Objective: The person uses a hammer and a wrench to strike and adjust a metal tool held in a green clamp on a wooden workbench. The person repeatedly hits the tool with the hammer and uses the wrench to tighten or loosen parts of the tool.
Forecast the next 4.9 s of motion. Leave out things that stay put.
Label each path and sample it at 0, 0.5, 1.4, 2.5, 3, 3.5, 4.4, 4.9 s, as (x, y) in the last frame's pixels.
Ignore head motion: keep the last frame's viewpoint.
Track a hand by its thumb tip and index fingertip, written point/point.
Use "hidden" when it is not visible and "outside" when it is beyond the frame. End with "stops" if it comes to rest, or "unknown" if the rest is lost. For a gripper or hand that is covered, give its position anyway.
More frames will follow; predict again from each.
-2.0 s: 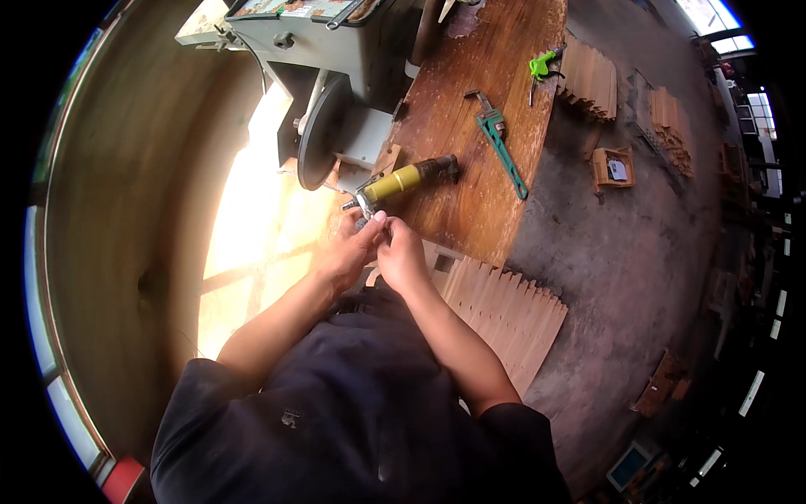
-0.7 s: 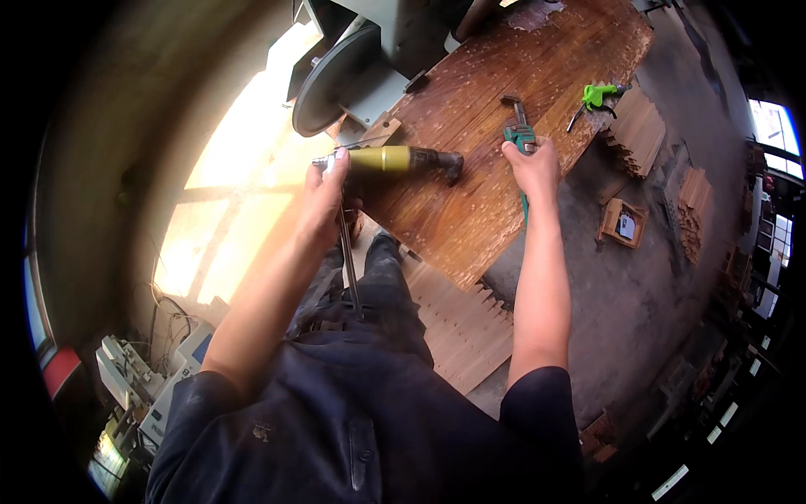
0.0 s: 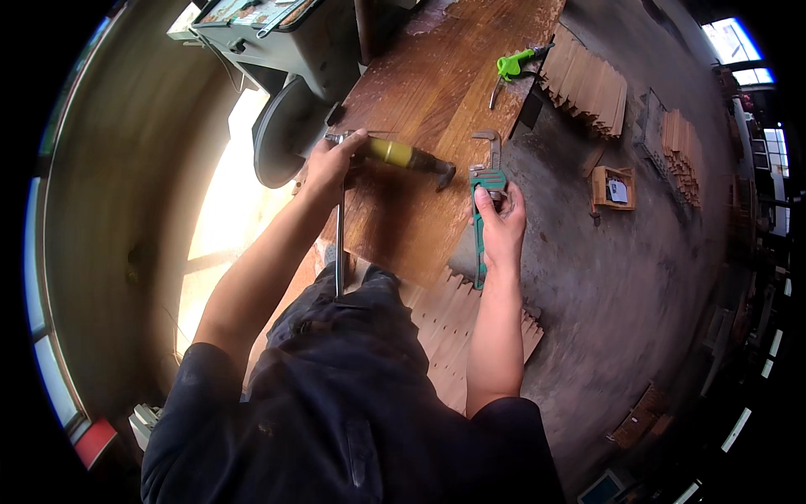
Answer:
yellow pneumatic angle tool: (398, 154) (412, 133) (416, 138) stops
green pipe wrench: (484, 208) (481, 218) (385, 243) (327, 260) (338, 261) stops
silver ratchet wrench: (340, 227) (367, 108) (347, 162) stops
left hand: (362, 132)/(351, 142) (383, 111)/(372, 121) (377, 188)/(378, 198) (336, 219)/(331, 221) (344, 225)/(336, 224) (355, 229)/(340, 227) (360, 206)/(345, 228) (362, 200)/(350, 229)
right hand: (481, 189)/(486, 182) (486, 206)/(486, 200) (398, 229)/(408, 221) (342, 259)/(352, 252) (348, 262)/(356, 255) (353, 264)/(358, 261) (362, 266)/(356, 263) (348, 270)/(354, 265)

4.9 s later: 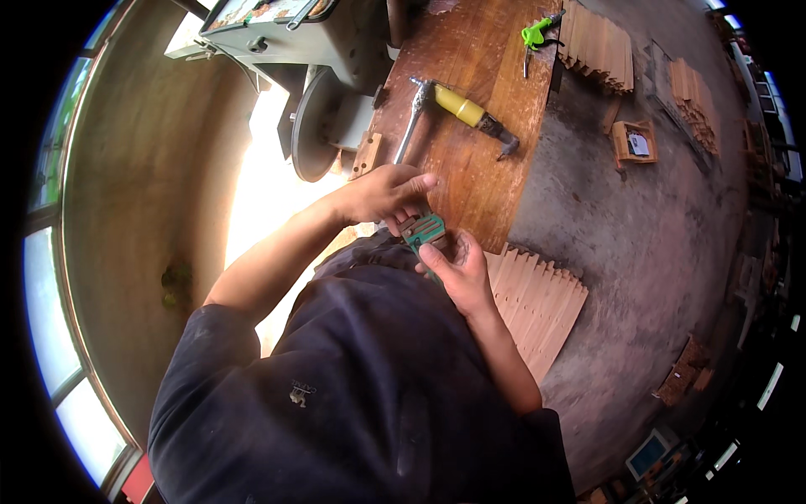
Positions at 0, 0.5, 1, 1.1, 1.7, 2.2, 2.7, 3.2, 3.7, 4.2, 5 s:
yellow pneumatic angle tool: (469, 112) (469, 112) (469, 112) (469, 112) (471, 118) (479, 119) (481, 123) (481, 123) (485, 130) (495, 141) (494, 144)
green pipe wrench: (426, 236) (441, 241) (458, 244) (462, 241) (447, 196) (464, 170) (477, 176) (481, 172) (481, 186) (474, 196) (475, 192)
left hand: (435, 174)/(420, 205) (458, 181)/(430, 189) (481, 185)/(448, 192) (484, 184)/(455, 183) (464, 120)/(475, 113) (473, 127)/(502, 117) (472, 127)/(518, 116) (477, 131)/(515, 115) (480, 137)/(516, 121) (502, 159)/(512, 138) (485, 148)/(513, 140)
right hand: (428, 244)/(428, 239) (459, 234)/(440, 244) (481, 230)/(452, 242) (486, 224)/(455, 237) (476, 184)/(451, 182) (490, 163)/(467, 157) (501, 167)/(475, 162) (506, 166)/(481, 161) (504, 172)/(477, 171) (492, 184)/(474, 176) (488, 186)/(467, 178)

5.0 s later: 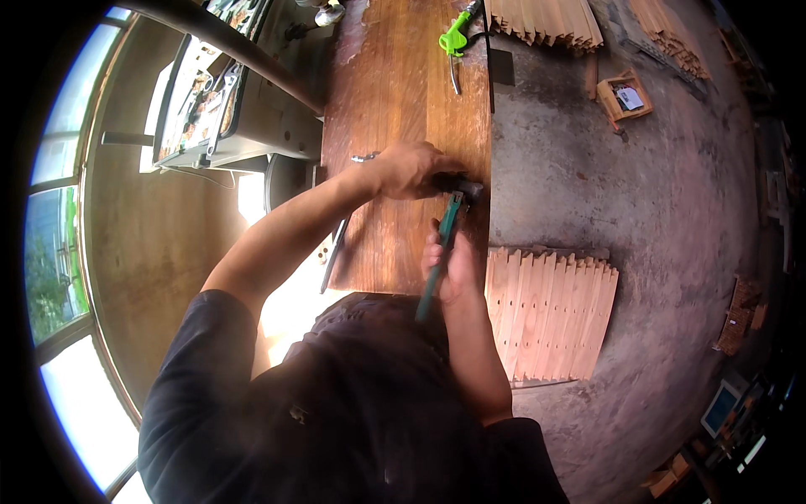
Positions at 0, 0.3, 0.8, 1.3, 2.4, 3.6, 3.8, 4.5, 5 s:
yellow pneumatic angle tool: (443, 183) (442, 180) (447, 178) (448, 176) (422, 172) (426, 172) (423, 166) (412, 154) (418, 152)
silver ratchet wrench: (340, 234) (338, 236) (338, 250) (337, 265) (343, 230) (344, 230) (346, 231) (359, 230) (372, 227)
left hand: (436, 190)/(463, 170) (432, 187)/(464, 170) (432, 182)/(441, 173) (436, 181)/(439, 169) (406, 183)/(413, 156) (404, 184)/(414, 159) (401, 180)/(409, 154) (393, 171)/(394, 151) (402, 170)/(399, 154)
right hand: (456, 224)/(432, 224) (465, 218)/(434, 220) (465, 215)/(439, 219) (473, 208)/(439, 219) (462, 216)/(433, 220) (471, 218)/(440, 219) (469, 219)/(438, 222) (481, 149)/(488, 143) (476, 131)/(486, 136)

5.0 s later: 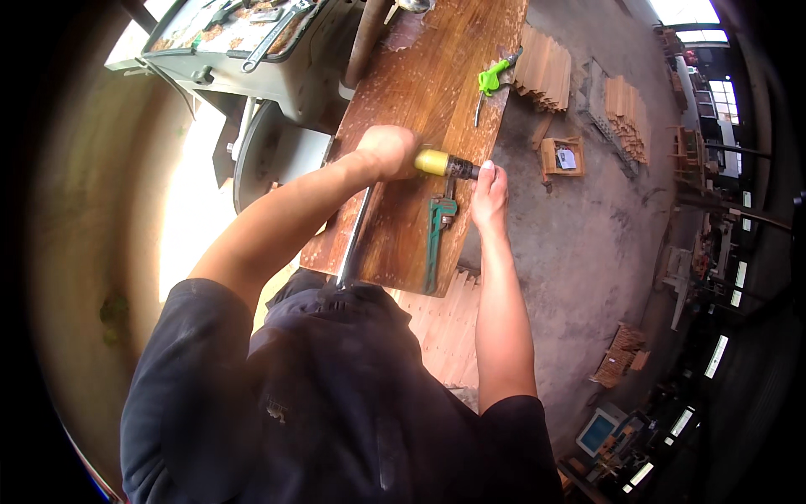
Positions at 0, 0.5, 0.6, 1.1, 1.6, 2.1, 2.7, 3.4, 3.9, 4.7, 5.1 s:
yellow pneumatic angle tool: (433, 163) (431, 166) (426, 165) (430, 164) (432, 167) (435, 165) (435, 164) (431, 162) (424, 160) (422, 147) (423, 151)
green pipe wrench: (437, 229) (437, 229) (437, 229) (437, 229) (437, 229) (437, 229) (437, 229) (437, 229) (437, 229) (464, 239) (448, 223)
silver ratchet wrench: (361, 214) (362, 230) (360, 247) (373, 194) (371, 197) (375, 194) (372, 205) (372, 204) (370, 207) (366, 216) (374, 213)
left hand: (409, 172)/(410, 155) (406, 166)/(398, 127) (388, 189)/(363, 149) (369, 223)/(364, 215) (372, 224)/(362, 213) (375, 220)/(370, 212) (389, 204)/(379, 216) (388, 202)/(374, 210) (384, 201)/(380, 214) (363, 194)/(372, 211) (379, 193)/(374, 213)
right hand: (485, 165)/(484, 169) (456, 188)/(475, 178) (458, 187)/(477, 178) (464, 182)/(478, 178) (460, 189)/(473, 186) (457, 188)/(472, 183) (462, 190)/(474, 178) (478, 176)/(469, 178) (457, 221)/(469, 225) (455, 238)/(454, 245) (448, 215)/(434, 232)

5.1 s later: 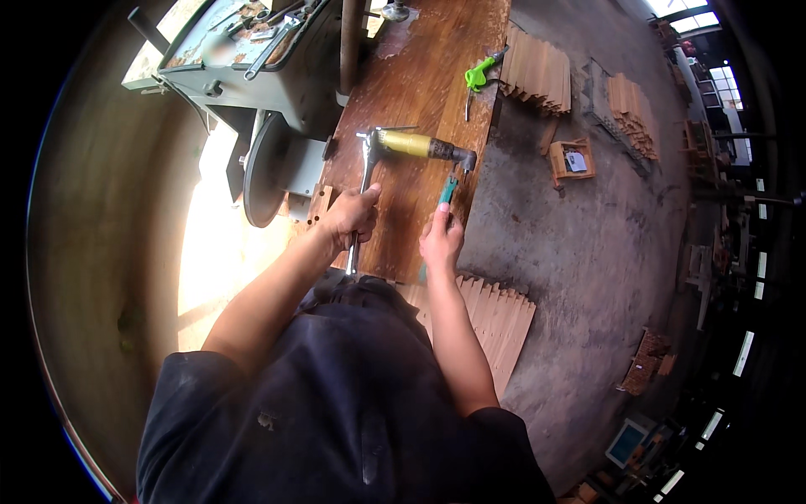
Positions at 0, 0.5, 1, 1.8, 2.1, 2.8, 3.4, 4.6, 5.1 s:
green pipe wrench: (442, 208) (447, 214) (441, 225) (443, 246) (437, 238) (410, 247) (419, 261) (428, 271) (429, 273)
left hand: (377, 186)/(373, 205) (385, 195)/(379, 209) (379, 206)/(361, 211) (431, 191)/(437, 195) (438, 170)/(450, 165) (405, 170)/(428, 167) (410, 188)/(431, 185) (425, 197)/(435, 206) (430, 208)/(439, 218)
right hand: (444, 203)/(433, 222) (452, 204)/(441, 213) (450, 210)/(436, 212) (440, 240)/(432, 246) (424, 230)/(434, 217) (399, 236)/(400, 233) (395, 255)/(397, 254) (405, 265)/(407, 267) (408, 267)/(409, 266)

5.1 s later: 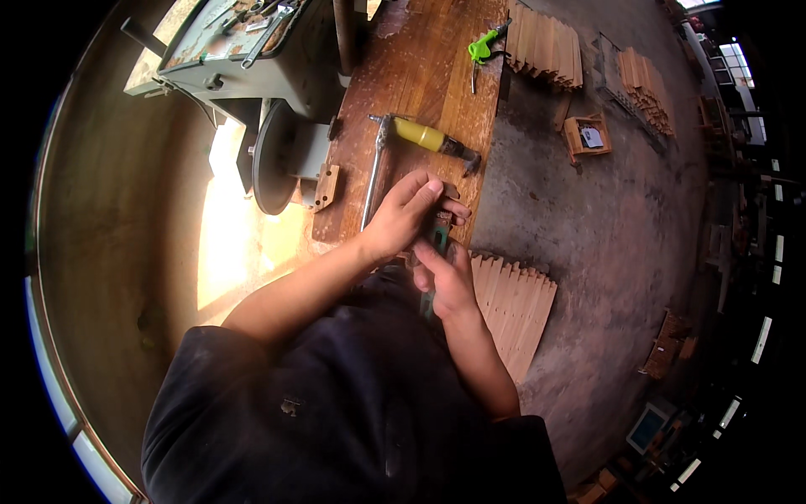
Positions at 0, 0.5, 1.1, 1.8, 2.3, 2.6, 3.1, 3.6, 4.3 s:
green pipe wrench: (437, 246) (441, 240) (460, 204) (464, 201) (452, 194) (456, 196) (468, 201) (491, 183) (489, 192)
left hand: (437, 180)/(447, 191) (435, 173)/(443, 183) (446, 170)/(437, 163) (452, 143)/(459, 165) (447, 130)/(447, 151) (446, 133)/(448, 147) (440, 138)/(443, 152) (441, 138)/(444, 152) (446, 137)/(456, 153)
right hand: (418, 243)/(419, 242) (428, 235)/(422, 238) (455, 201)/(453, 208) (460, 201)/(454, 206) (448, 195)/(442, 201) (453, 198)/(448, 205) (466, 204)/(461, 206) (509, 204)/(501, 196) (509, 216)/(511, 206)

